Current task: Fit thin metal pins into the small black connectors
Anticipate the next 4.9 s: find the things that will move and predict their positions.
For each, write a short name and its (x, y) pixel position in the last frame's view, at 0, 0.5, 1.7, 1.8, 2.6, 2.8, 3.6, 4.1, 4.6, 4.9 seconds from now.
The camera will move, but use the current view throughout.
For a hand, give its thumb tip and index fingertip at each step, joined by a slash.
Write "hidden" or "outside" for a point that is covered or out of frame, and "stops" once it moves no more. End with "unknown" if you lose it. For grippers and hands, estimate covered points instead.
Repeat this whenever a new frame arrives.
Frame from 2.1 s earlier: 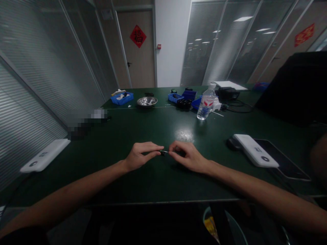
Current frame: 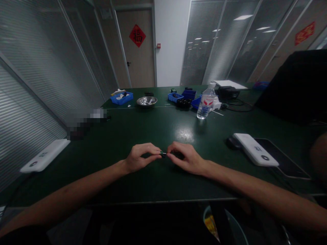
thin metal pin: (165, 154) (165, 155) (166, 149) (166, 150) (167, 147) (167, 147) (167, 146) (168, 149) (167, 152) (167, 152)
small black connector: hidden hidden hidden hidden hidden hidden (129, 122) (162, 153) stops
left hand: (159, 159)/(161, 155) (160, 161)/(163, 157) (159, 156)/(162, 151) (159, 156)/(162, 151) (105, 125)/(101, 125) (105, 125)/(102, 126) (127, 124)/(127, 123) (161, 158)/(162, 157) stops
right hand: (170, 157)/(169, 155) (169, 159)/(167, 157) (172, 152)/(171, 151) (171, 153)/(170, 151) (173, 150)/(171, 149) (173, 151)/(171, 149) (173, 150)/(171, 149) (173, 152)/(172, 151) (173, 155)/(172, 153) (173, 155)/(172, 154)

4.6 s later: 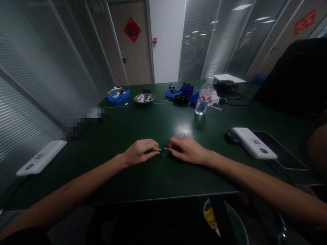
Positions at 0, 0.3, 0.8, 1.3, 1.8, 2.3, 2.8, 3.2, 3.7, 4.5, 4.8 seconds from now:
left hand: (158, 154)/(160, 153) (157, 156)/(161, 153) (156, 156)/(162, 153) (157, 157)/(162, 154) (158, 156)/(162, 154) (159, 156)/(163, 153) (159, 156)/(163, 153) (161, 153)/(164, 149) (161, 153)/(165, 148) (161, 150)/(164, 139) (156, 148)/(160, 142)
right hand: (171, 152)/(171, 150) (171, 152)/(170, 151) (170, 153)/(170, 152) (170, 155)/(169, 153) (169, 155)/(168, 154) (168, 155)/(167, 153) (168, 154)/(167, 153) (169, 154)/(165, 151) (167, 153)/(166, 151) (171, 147)/(166, 144) (173, 148)/(167, 144)

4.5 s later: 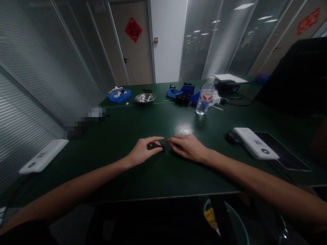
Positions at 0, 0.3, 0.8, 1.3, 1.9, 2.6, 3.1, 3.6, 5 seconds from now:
small black connector: (162, 146) (160, 145) (165, 147) (160, 144) (120, 123) hidden hidden hidden hidden
left hand: (161, 149)/(165, 138) (157, 147)/(160, 141) (161, 151)/(165, 148) (157, 147)/(163, 143) (119, 124)/(122, 122) (100, 122)/(100, 120) stops

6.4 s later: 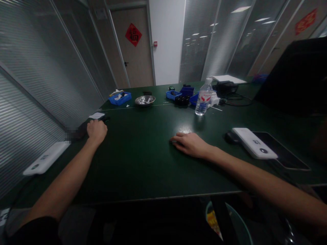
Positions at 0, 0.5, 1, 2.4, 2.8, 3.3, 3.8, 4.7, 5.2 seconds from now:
small black connector: hidden hidden hidden hidden hidden hidden (114, 118) (161, 151) (160, 152)
left hand: (105, 125)/(103, 126) (103, 127)/(104, 127) (90, 121)/(91, 119) (92, 125)/(94, 120) (100, 124)/(98, 124) (110, 121)/(109, 120) (117, 119)/(115, 118) (159, 154)/(159, 154) (160, 155)/(162, 152)
right hand: (176, 145)/(170, 141) (176, 145)/(170, 141) (176, 145)/(170, 141) (176, 145)/(170, 141) (176, 145)/(171, 141) (176, 145)/(170, 141) (176, 144)/(170, 141) (170, 152)/(170, 152) (170, 154)/(170, 153)

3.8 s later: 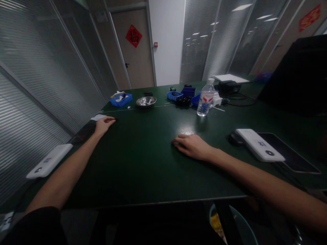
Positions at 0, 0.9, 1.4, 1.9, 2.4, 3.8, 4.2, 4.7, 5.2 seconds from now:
thin metal pin: hidden (168, 153) (168, 154) (166, 152) (169, 148) (164, 155) (163, 154) (163, 156) (163, 157)
small black connector: (116, 120) (163, 154) (162, 155) (159, 153) (160, 155) (157, 156) (157, 155) (160, 158) (162, 159)
left hand: (119, 121)/(117, 121) (161, 157)/(161, 157) (162, 158)/(164, 155) (159, 158)/(164, 152) (157, 154)/(165, 153) (159, 161)/(163, 154) (159, 161)/(162, 152) (159, 163)/(164, 155) (159, 162)/(165, 156)
right hand: (178, 147)/(172, 143) (173, 155)/(173, 155) (172, 157)/(172, 156) (170, 156)/(169, 155) (173, 151)/(172, 150) (169, 158)/(167, 157) (167, 158)/(166, 158) stops

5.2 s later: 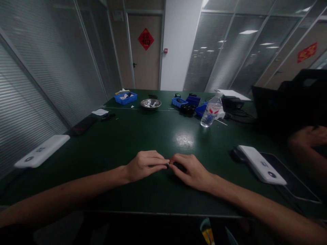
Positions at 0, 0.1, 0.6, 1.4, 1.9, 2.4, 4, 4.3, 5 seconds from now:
thin metal pin: (168, 164) (169, 164) hidden hidden (175, 155) stops
small black connector: (167, 166) (167, 166) (169, 162) (168, 162) (168, 161) (153, 149) hidden hidden hidden
left hand: (164, 169)/(171, 164) (165, 169)/(171, 164) (167, 165)/(172, 160) (167, 166)/(174, 162) (166, 169)/(168, 166) (150, 153)/(156, 149) (104, 126)/(108, 126) (104, 127)/(107, 127) (110, 128)/(109, 130)
right hand: (171, 167)/(170, 168) (172, 167)/(171, 168) (172, 163)/(172, 165) (175, 164)/(174, 162) (180, 157)/(181, 157) stops

